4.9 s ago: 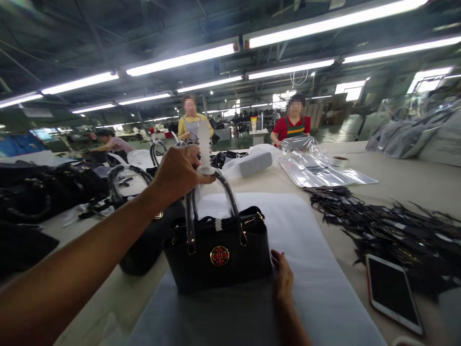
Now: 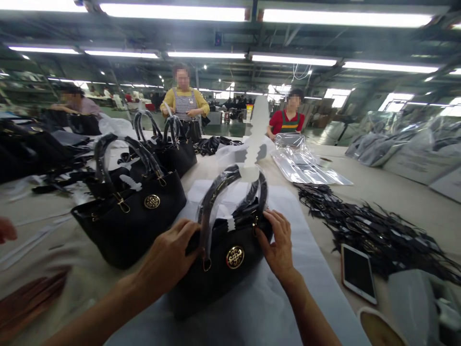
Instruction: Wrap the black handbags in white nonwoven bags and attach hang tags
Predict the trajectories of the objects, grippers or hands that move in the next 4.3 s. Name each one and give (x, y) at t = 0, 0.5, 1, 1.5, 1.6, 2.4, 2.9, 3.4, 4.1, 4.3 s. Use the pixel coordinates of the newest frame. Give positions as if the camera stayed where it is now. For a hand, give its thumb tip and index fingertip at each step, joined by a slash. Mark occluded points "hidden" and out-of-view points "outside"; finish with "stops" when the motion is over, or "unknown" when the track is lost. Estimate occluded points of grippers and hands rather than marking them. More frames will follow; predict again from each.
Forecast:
black handbag with gold emblem: (225, 260) (226, 262) (227, 263) (228, 263) (228, 264) (228, 263) (222, 260) (232, 242) (235, 242) (255, 245)
left hand: (198, 241)/(202, 234) (196, 229)/(199, 225) (199, 235)/(200, 230) (202, 244)/(202, 234) (203, 246)/(201, 231) (193, 249)/(199, 243) (248, 196)/(242, 181) (272, 163)/(258, 161) (271, 171)/(253, 167) (273, 170)/(264, 168)
right hand: (259, 229)/(264, 213) (259, 230)/(262, 223) (260, 232)/(263, 226) (260, 233)/(263, 225) (261, 236)/(265, 223) (236, 252)/(229, 239) (265, 261)/(262, 252) (287, 258)/(280, 248) (297, 252)/(288, 249) (304, 238)/(305, 233)

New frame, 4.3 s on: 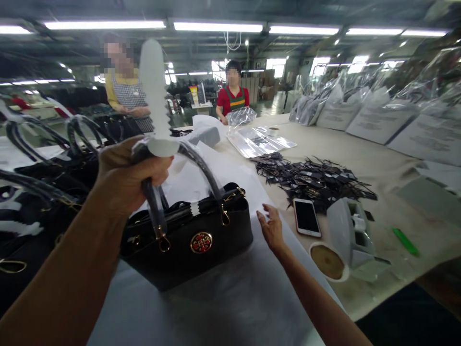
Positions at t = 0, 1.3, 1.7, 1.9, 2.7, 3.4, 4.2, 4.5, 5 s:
white nonwoven wrapping sheet: (212, 279) (225, 263) (257, 224) (258, 228) (206, 295) (212, 290) (219, 282) (219, 280) (219, 276)
left hand: (174, 159)/(163, 159) (188, 180)/(190, 182) (201, 175)/(207, 176) (184, 181)/(189, 181) (210, 234)/(208, 234) (207, 237)/(210, 232) (204, 237)/(208, 228) stops
right hand: (257, 210)/(260, 204) (268, 176)/(269, 175) (228, 174)/(219, 154) (224, 165)/(227, 171) (215, 250)/(207, 235) (320, 263)/(319, 261) outside/(224, 328) (216, 322)/(220, 289) (218, 289)/(220, 268)

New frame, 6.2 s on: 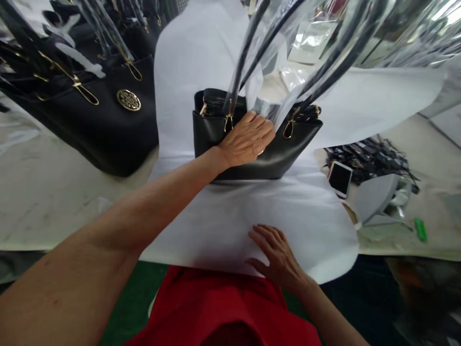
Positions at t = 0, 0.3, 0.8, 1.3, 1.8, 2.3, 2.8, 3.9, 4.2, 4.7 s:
black handbag with gold emblem: (254, 146) (253, 146) (253, 146) (254, 147) (253, 148) (256, 143) (265, 132) (252, 142) (257, 142) (257, 130)
white nonwoven wrapping sheet: (245, 194) (248, 194) (248, 194) (246, 193) (246, 192) (253, 180) (256, 160) (249, 162) (252, 166) (258, 153)
left hand: (266, 137)/(271, 136) (267, 137)/(271, 136) (267, 137)/(272, 137) (267, 138)/(272, 136) (266, 138)/(269, 134) (270, 120)/(269, 128) (289, 91)/(295, 92) (251, 138)/(260, 132) (260, 144)/(265, 138) (256, 152)/(298, 143)
right hand: (250, 253)/(248, 233) (252, 255)/(247, 251) (256, 256)/(246, 253) (260, 215)/(254, 216) (238, 235)/(243, 219) (286, 180)/(275, 178) (288, 104)/(275, 106) (263, 143)/(253, 137) (265, 151)/(255, 137) (392, 203)/(393, 200)

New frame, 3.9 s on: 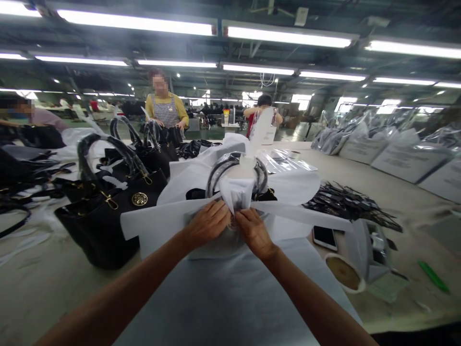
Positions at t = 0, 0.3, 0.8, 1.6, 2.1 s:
piece of clear tape: hidden hidden hidden (382, 285) (276, 261)
left hand: (227, 218)/(233, 211) (234, 221)/(239, 214) (234, 226)/(254, 220) (233, 227)/(249, 216) (235, 231)/(240, 217)
right hand: (238, 219)/(231, 215) (241, 224)/(232, 214) (362, 253)/(363, 250) (399, 294)/(394, 297) (279, 268)/(280, 272)

